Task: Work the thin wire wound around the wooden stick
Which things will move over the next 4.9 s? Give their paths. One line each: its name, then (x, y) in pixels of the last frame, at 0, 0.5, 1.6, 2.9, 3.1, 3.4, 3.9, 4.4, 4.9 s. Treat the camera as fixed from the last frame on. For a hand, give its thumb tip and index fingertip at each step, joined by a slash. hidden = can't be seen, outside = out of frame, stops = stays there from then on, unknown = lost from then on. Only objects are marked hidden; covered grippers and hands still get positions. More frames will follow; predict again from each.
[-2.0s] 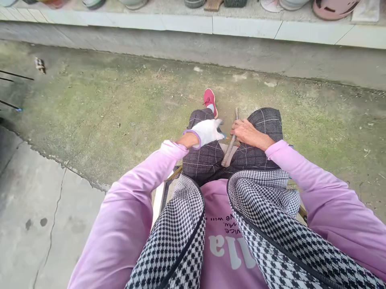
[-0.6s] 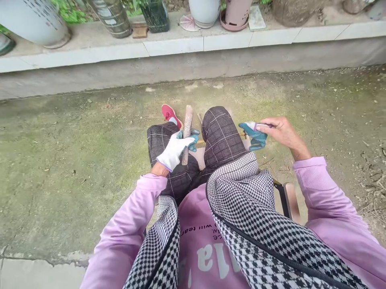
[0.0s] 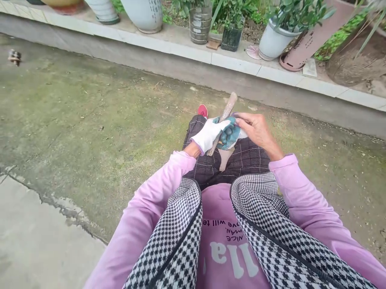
wooden stick wound with thin wire: (223, 120) (217, 117) (236, 145) (242, 152) (242, 154) (220, 135) (201, 121) (213, 129) (210, 127)
left hand: (239, 118)/(229, 125) (230, 122)/(222, 126) (238, 150)/(237, 144) (242, 158)/(240, 154) (244, 159)/(243, 153) (232, 124)/(229, 129) (204, 102)/(209, 108) (221, 117)/(222, 122) (217, 112)/(219, 119)
right hand: (234, 119)/(231, 123) (230, 138)/(228, 145) unknown

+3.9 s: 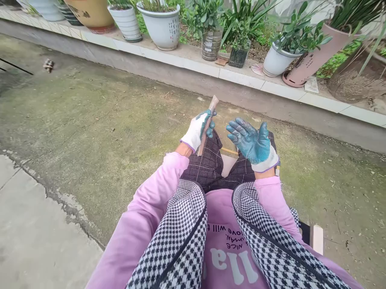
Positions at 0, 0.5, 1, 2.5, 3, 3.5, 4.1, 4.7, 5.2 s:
wooden stick wound with thin wire: (207, 126) (218, 134) (215, 131) (215, 134) (220, 132) (224, 146) (219, 141) (217, 131) (219, 139)
left hand: (211, 109)/(215, 114) (226, 122)/(227, 128) (223, 118)/(224, 125) (214, 135)/(215, 134) (221, 136)/(222, 136) (224, 148)/(226, 146) (218, 141)/(219, 141) (223, 138)/(227, 133) (222, 146)/(225, 137)
right hand: (263, 118)/(234, 122) (256, 118)/(239, 118) (227, 131)/(225, 135) (221, 150)/(221, 154) (224, 144)/(226, 149) (235, 124)/(237, 129) (231, 136)/(231, 139) (229, 141)/(228, 142) (231, 130)/(234, 132)

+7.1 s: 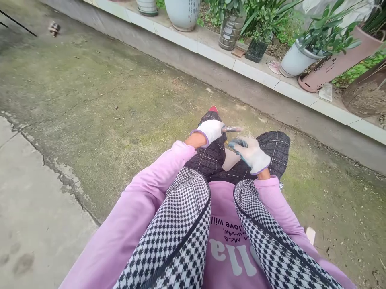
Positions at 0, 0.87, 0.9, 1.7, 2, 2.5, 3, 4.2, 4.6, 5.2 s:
wooden stick wound with thin wire: (221, 129) (225, 138) (225, 138) (226, 133) (227, 123) (225, 126) (226, 131) (227, 131) (228, 138) (223, 132)
left hand: (222, 132)/(220, 132) (222, 138)/(222, 139) (222, 139)/(224, 140) (227, 139)/(229, 139) (235, 132)/(234, 131) (230, 129)/(230, 128) (227, 139)/(226, 139) (227, 137)/(228, 132) (224, 138)/(226, 137) (221, 133)/(221, 133)
right hand: (229, 143)/(232, 147) (235, 129)/(237, 131) (236, 128)/(238, 130) (233, 137)/(236, 139) (231, 141)/(233, 145) (241, 137)/(240, 140) (232, 141)/(234, 145) (230, 140)/(233, 145) (240, 131)/(239, 133) (239, 135)/(238, 137)

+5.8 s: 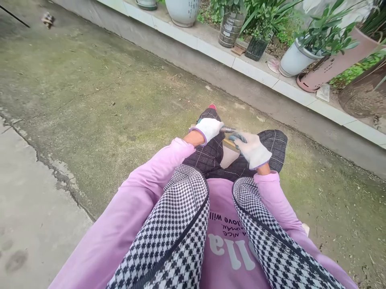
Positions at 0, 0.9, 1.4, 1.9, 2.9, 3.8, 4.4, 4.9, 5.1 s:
wooden stick wound with thin wire: (221, 128) (227, 135) (224, 133) (220, 128) (227, 132) (221, 128) (225, 128) (221, 114) (223, 132)
left hand: (219, 130)/(220, 130) (224, 137)/(227, 135) (222, 133)/(222, 133) (218, 128)/(219, 128) (225, 134)/(228, 133) (221, 129)/(222, 129) (226, 133)/(228, 131) (222, 123)/(224, 122) (220, 132)/(222, 133)
right hand: (231, 138)/(230, 141) (239, 129)/(238, 132) (235, 130)/(234, 133) (225, 142)/(225, 145) (233, 130)/(236, 135) (225, 142)/(226, 146) (233, 129)/(239, 132) (225, 132)/(226, 136) (234, 130)/(234, 131)

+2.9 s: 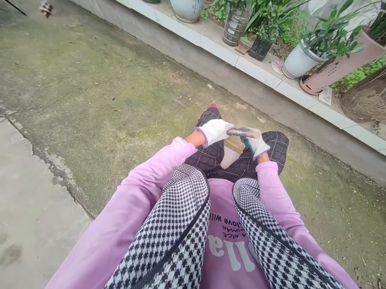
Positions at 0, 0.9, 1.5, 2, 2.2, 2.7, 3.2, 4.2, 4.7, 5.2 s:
wooden stick wound with thin wire: (228, 132) (222, 127) (227, 127) (223, 113) (224, 131) (224, 128) (250, 123) (286, 137) (292, 140) (289, 143)
left hand: (227, 134)/(229, 132) (223, 128)/(223, 128) (227, 132)/(230, 131) (223, 122)/(225, 122) (222, 132)/(223, 133) (222, 131)/(222, 131) (254, 131)/(253, 129) (281, 127)/(279, 127) (266, 130)/(268, 131) (290, 140)/(284, 139)
right hand: (234, 130)/(237, 135) (226, 142)/(227, 146) (235, 128)/(241, 132) (227, 131)/(228, 136) (236, 130)/(235, 131) (228, 143)/(226, 145) (253, 135)/(254, 139) (284, 140)/(277, 145) (280, 144)/(278, 147) (281, 154)/(275, 154)

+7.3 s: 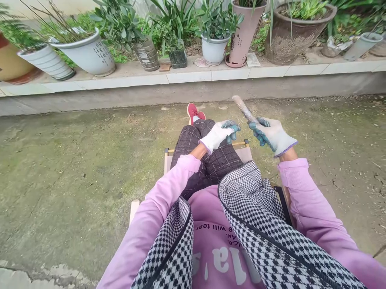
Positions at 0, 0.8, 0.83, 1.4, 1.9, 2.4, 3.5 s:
wooden stick wound with thin wire: (252, 119) (236, 153) (237, 152) (254, 125) (256, 131) (243, 153) (259, 132)
left hand: (236, 128)/(237, 130) (218, 144)/(218, 145) (219, 144)/(219, 145) (234, 138)/(235, 140) (236, 138)/(235, 140) (233, 132)/(233, 133) (241, 143)/(243, 145)
right hand: (247, 126)/(251, 128) (239, 160)/(240, 159) (240, 161)/(241, 159) (250, 137)/(248, 138) (251, 137)/(255, 139) (246, 155)/(247, 155) (253, 140)/(252, 141)

